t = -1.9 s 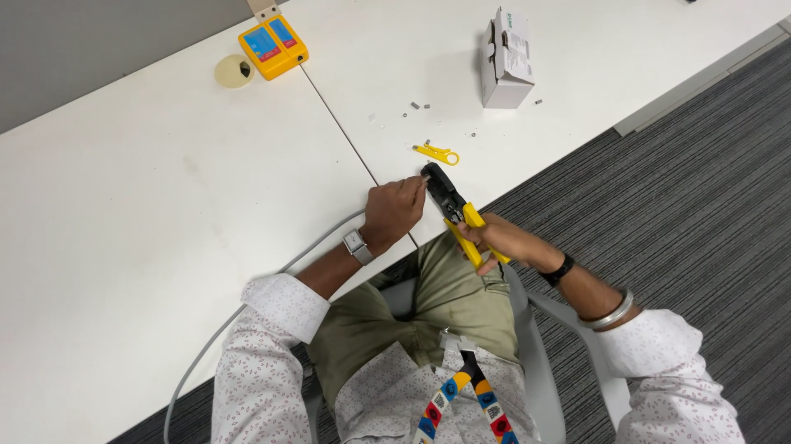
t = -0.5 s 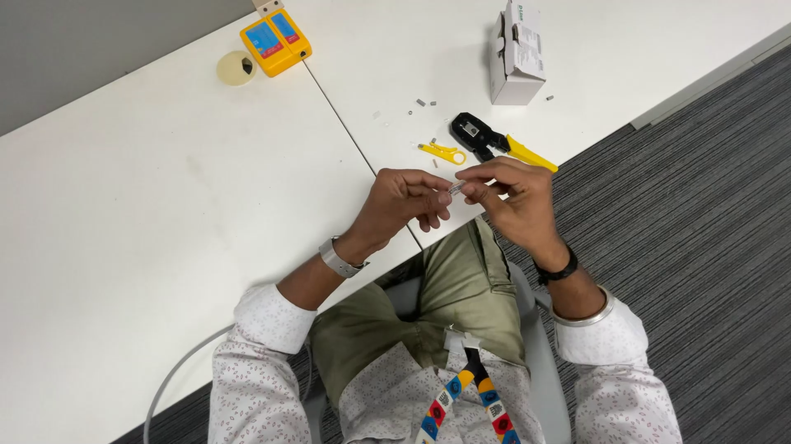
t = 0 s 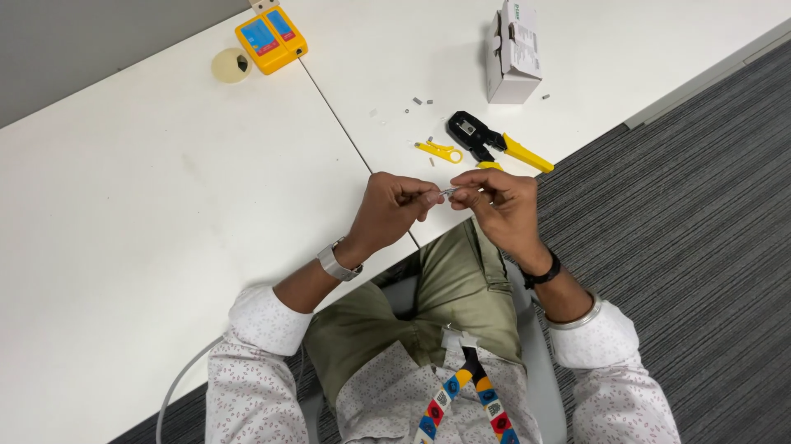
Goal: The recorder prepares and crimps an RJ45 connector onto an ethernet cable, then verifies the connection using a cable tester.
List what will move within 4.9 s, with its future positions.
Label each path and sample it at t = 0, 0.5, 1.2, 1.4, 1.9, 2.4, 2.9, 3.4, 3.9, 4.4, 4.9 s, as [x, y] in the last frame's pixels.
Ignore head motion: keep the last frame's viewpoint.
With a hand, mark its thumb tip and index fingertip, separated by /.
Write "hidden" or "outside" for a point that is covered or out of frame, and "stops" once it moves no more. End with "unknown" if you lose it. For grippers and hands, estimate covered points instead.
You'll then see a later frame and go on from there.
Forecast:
grey ethernet cable: [180, 375] [187, 395] [312, 294] [289, 287] [411, 164] [484, 91] [353, 127] [329, 142] [312, 101] [225, 86] [96, 169]
left hand: [437, 195]/[442, 199] [440, 196]/[450, 199] [308, 45]/[328, 67] outside/[278, 34] outside/[347, 34] outside/[215, 23] [148, 127]/[173, 125] [158, 150]/[182, 155] [176, 134]/[182, 157] [463, 164]/[491, 128] [405, 165]/[409, 165]
right hand: [459, 188]/[455, 179] [461, 182]/[456, 158] [305, 391]/[268, 380] [258, 412]/[244, 413] [194, 199]/[172, 200] outside/[376, 5] [288, 28]/outside [444, 145]/[432, 135] [504, 129]/[526, 113] [444, 173]/[454, 165] [417, 180]/[421, 165]

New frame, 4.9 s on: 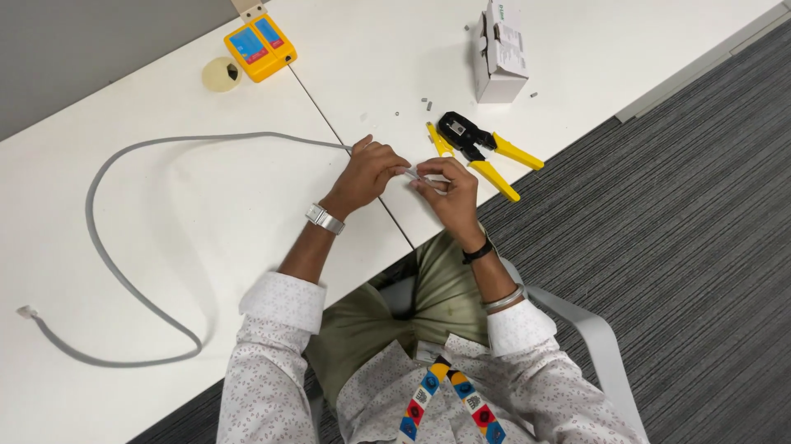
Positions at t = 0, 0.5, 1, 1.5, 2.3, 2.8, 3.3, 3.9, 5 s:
yellow-handled crimping tool: [477, 144] [477, 144] [477, 144] [477, 144] [492, 150] [475, 185] [467, 197] stops
grey ethernet cable: [96, 183] [80, 185] [75, 193] [82, 185] [87, 227] [95, 235] [100, 258] [114, 285] [271, 233]
left hand: [400, 169]/[405, 168] [408, 163]/[409, 162] [412, 166]/[414, 162] [414, 162]/[415, 158] [419, 160]/[419, 152] [430, 170]/[435, 162] [434, 169]/[435, 154] [434, 169]/[433, 155] [429, 166]/[423, 167]
right hand: [412, 183]/[416, 168] [424, 169]/[424, 157] [419, 170]/[421, 148] [422, 169]/[423, 152] [499, 174]/[515, 183] [482, 239]/[451, 209] [483, 245]/[460, 223] [476, 245]/[470, 207] [480, 248]/[469, 202]

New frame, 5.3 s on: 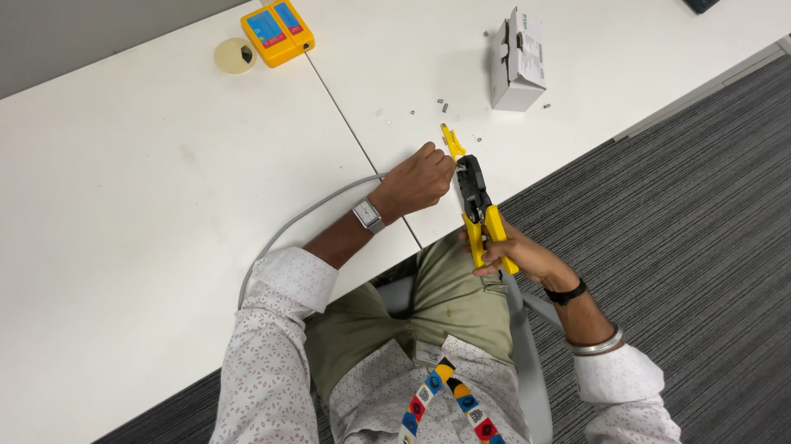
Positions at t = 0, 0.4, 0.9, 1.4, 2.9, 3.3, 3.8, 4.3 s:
yellow-handled crimping tool: [478, 208] [496, 198] [483, 142] [479, 127] stops
grey ethernet cable: [284, 227] [283, 226] [308, 207] [316, 210] [180, 149] [462, 140] [352, 52] [267, 158]
left hand: [440, 172]/[434, 174] [446, 163]/[440, 159] [463, 96]/[466, 83] [477, 121]/[479, 98] [130, 284]/[79, 282] [291, 52]/outside [333, 76]/outside [256, 192]/[249, 173]
right hand: [488, 257]/[470, 219] [494, 238]/[492, 197] [472, 177]/[500, 136] [493, 104]/[499, 90] [456, 158]/[462, 144] [465, 146]/[469, 134] [457, 109]/[464, 98] [436, 131]/[440, 121]

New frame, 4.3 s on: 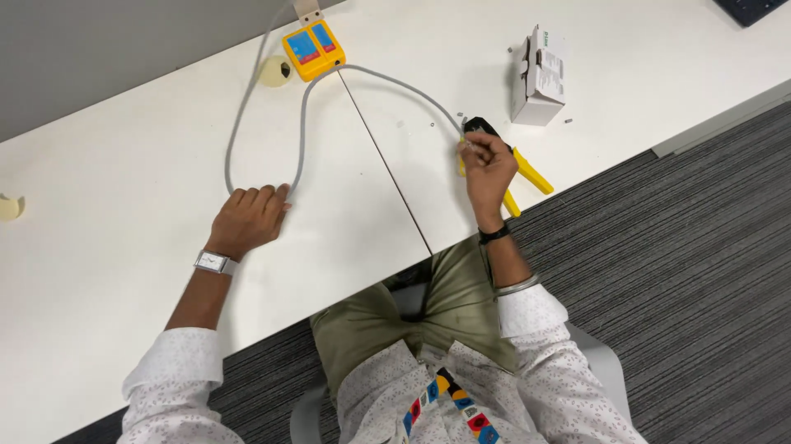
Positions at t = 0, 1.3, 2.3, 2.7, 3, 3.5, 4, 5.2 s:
yellow-handled crimping tool: [499, 147] [499, 147] [499, 147] [499, 147] [499, 147] [499, 155] [527, 156] [482, 205]
grey ethernet cable: [298, 173] [162, 216] [171, 241] [153, 238] [146, 232] [126, 193] [126, 207] [139, 260]
left hand: [287, 203]/[282, 186] [438, 165]/[434, 168] [441, 165]/[431, 168] [442, 167]/[436, 165] [442, 164]/[447, 152] [441, 163]/[444, 151] [454, 164]/[452, 157] [450, 170]/[457, 150]
right hand: [463, 147]/[469, 136] [448, 166]/[449, 161] [454, 166]/[448, 155] [454, 164]/[450, 153] [451, 164]/[451, 147] [492, 200]/[531, 160] [529, 195]/[525, 191] [506, 244]/[487, 226]

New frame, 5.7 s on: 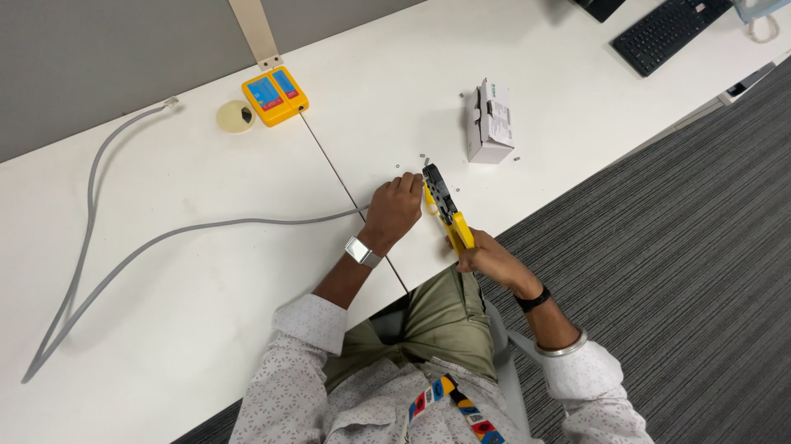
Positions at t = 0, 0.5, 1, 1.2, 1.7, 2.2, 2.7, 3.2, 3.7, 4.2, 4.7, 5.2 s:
yellow-handled crimping tool: [449, 212] [444, 214] [447, 218] [447, 218] [448, 219] [450, 220] [448, 219] [451, 221] [450, 218] [454, 219] [454, 215] [484, 200]
grey ethernet cable: [80, 308] [74, 307] [91, 315] [80, 309] [74, 305] [73, 305] [75, 307] [82, 309] [82, 304] [89, 314] [74, 296] [65, 267]
left hand: [409, 192]/[415, 176] [419, 186]/[418, 178] [422, 188]/[420, 182] [423, 188]/[421, 182] [425, 189]/[422, 185] [425, 189]/[423, 185] [424, 189]/[422, 185] [425, 189]/[423, 185] [424, 190]/[421, 184] [425, 196]/[420, 189] [425, 203]/[417, 204] [413, 198]/[410, 200]
right hand: [462, 262]/[452, 251] [456, 268]/[447, 249] [445, 251]/[444, 247] [446, 251]/[442, 247] [453, 258]/[442, 246] [454, 258]/[446, 248] [450, 262]/[441, 244] [449, 258]/[442, 238] [452, 238]/[453, 236] [446, 234]/[463, 228] [446, 229]/[463, 225] [483, 204]/[492, 208]

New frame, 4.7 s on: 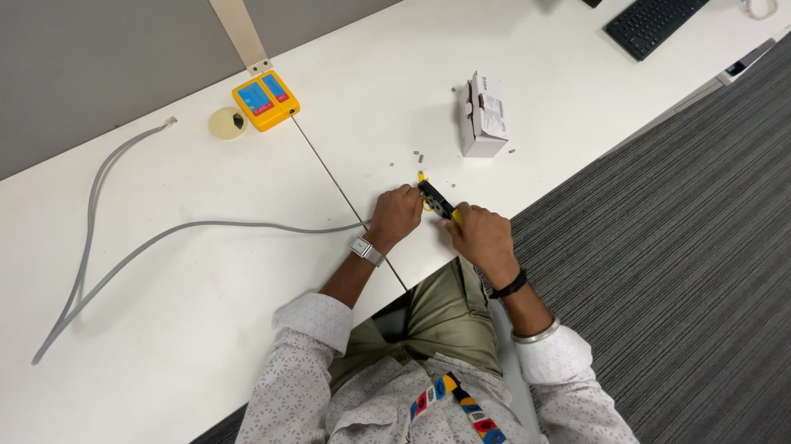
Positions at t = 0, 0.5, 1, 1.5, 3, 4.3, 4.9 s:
yellow-handled crimping tool: [449, 211] [479, 194] [478, 172] [504, 165] stops
grey ethernet cable: [79, 307] [68, 278] [77, 266] [108, 238] [75, 244] [241, 345] [259, 385]
left hand: [423, 199]/[415, 201] [411, 195]/[408, 197] [413, 179]/[413, 172] [462, 191]/[473, 184] outside/[459, 59] [438, 177]/[437, 159] [447, 187]/[447, 181]
right hand: [444, 224]/[462, 220] [481, 198]/[490, 202] [480, 164]/[487, 167] [407, 194]/[403, 191] [272, 194]/[272, 175] [449, 195]/[437, 202] [450, 200]/[442, 215]

